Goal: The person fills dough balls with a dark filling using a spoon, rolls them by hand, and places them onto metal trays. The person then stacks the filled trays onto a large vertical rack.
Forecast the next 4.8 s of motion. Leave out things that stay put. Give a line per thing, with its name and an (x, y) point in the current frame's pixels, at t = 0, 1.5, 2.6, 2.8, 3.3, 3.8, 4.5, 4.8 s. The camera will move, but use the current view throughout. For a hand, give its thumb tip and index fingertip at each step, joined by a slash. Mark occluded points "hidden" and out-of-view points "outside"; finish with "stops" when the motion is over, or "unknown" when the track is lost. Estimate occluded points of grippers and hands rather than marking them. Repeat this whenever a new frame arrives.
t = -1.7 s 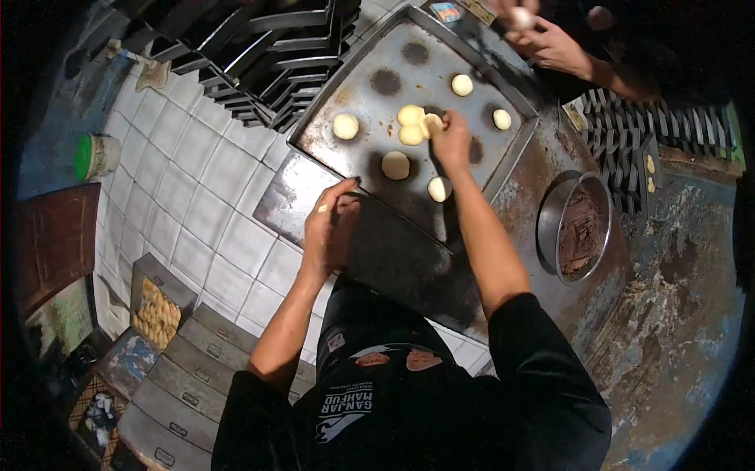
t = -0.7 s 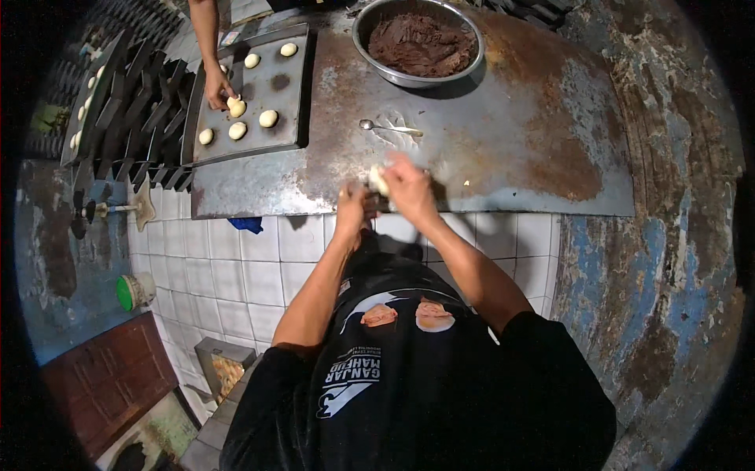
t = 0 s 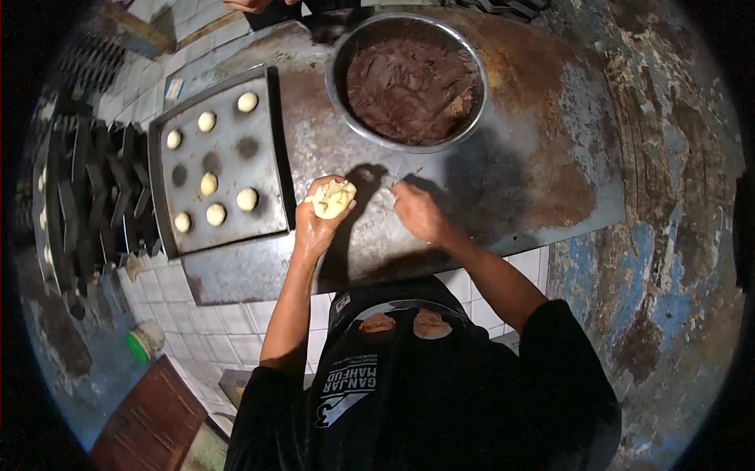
pale dough ball: (333, 199) (372, 273) (298, 297) (273, 257) (254, 198) (241, 147) stops
pale dough ball: (209, 184) (209, 184) (209, 184) (209, 184) (209, 184) (209, 203) (410, 289) (383, 282)
metal spoon: (394, 191) (386, 208) stops
left hand: (353, 206)/(340, 179) (394, 277)/(388, 266) (268, 302)/(286, 269) (240, 253)/(259, 230) (208, 277)/(206, 266) (216, 272)/(217, 261) (378, 268)/(390, 259) (388, 278)/(387, 265)
right hand: (400, 196)/(399, 193) (407, 285)/(397, 271) (297, 319)/(289, 294) (258, 254)/(257, 254) (245, 144)/(246, 124) (213, 205)/(215, 195) (411, 281)/(407, 268) (387, 259)/(384, 253)

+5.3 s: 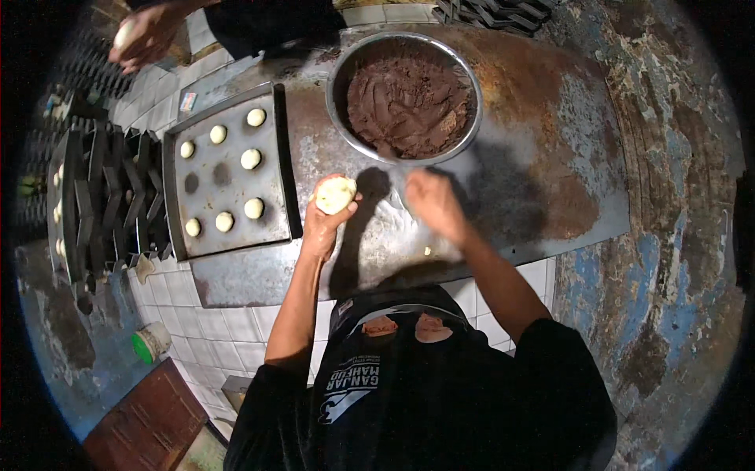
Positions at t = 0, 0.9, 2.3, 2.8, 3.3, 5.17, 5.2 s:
pale dough ball: (335, 194) (337, 230) (311, 321) (184, 197) (37, 224) stops
metal spoon: (398, 168) (385, 228) (393, 235) stops
left hand: (358, 207)/(344, 178) (349, 210)/(338, 197) (291, 319)/(297, 288) (218, 302)/(220, 294) (189, 281)/(187, 276) (64, 294)/(71, 279) (68, 294)/(72, 279)
right hand: (405, 183)/(408, 185) (405, 245)/(402, 234) (311, 323)/(306, 311) (194, 194)/(195, 181) (181, 171)/(190, 155) (80, 180)/(91, 171) (87, 189)/(97, 182)

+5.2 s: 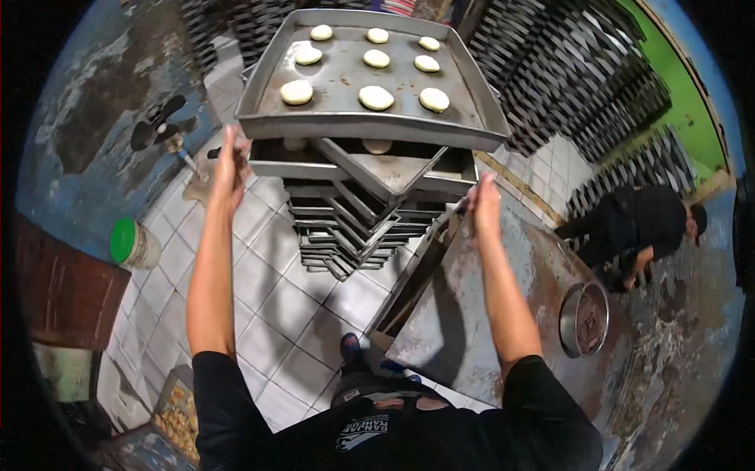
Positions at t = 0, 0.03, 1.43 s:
left hand: (236, 119)/(248, 122) (239, 128)/(252, 126) (300, 382)/(309, 385)
right hand: (506, 164)/(490, 162) (489, 172)/(472, 171) (433, 411)/(431, 402)

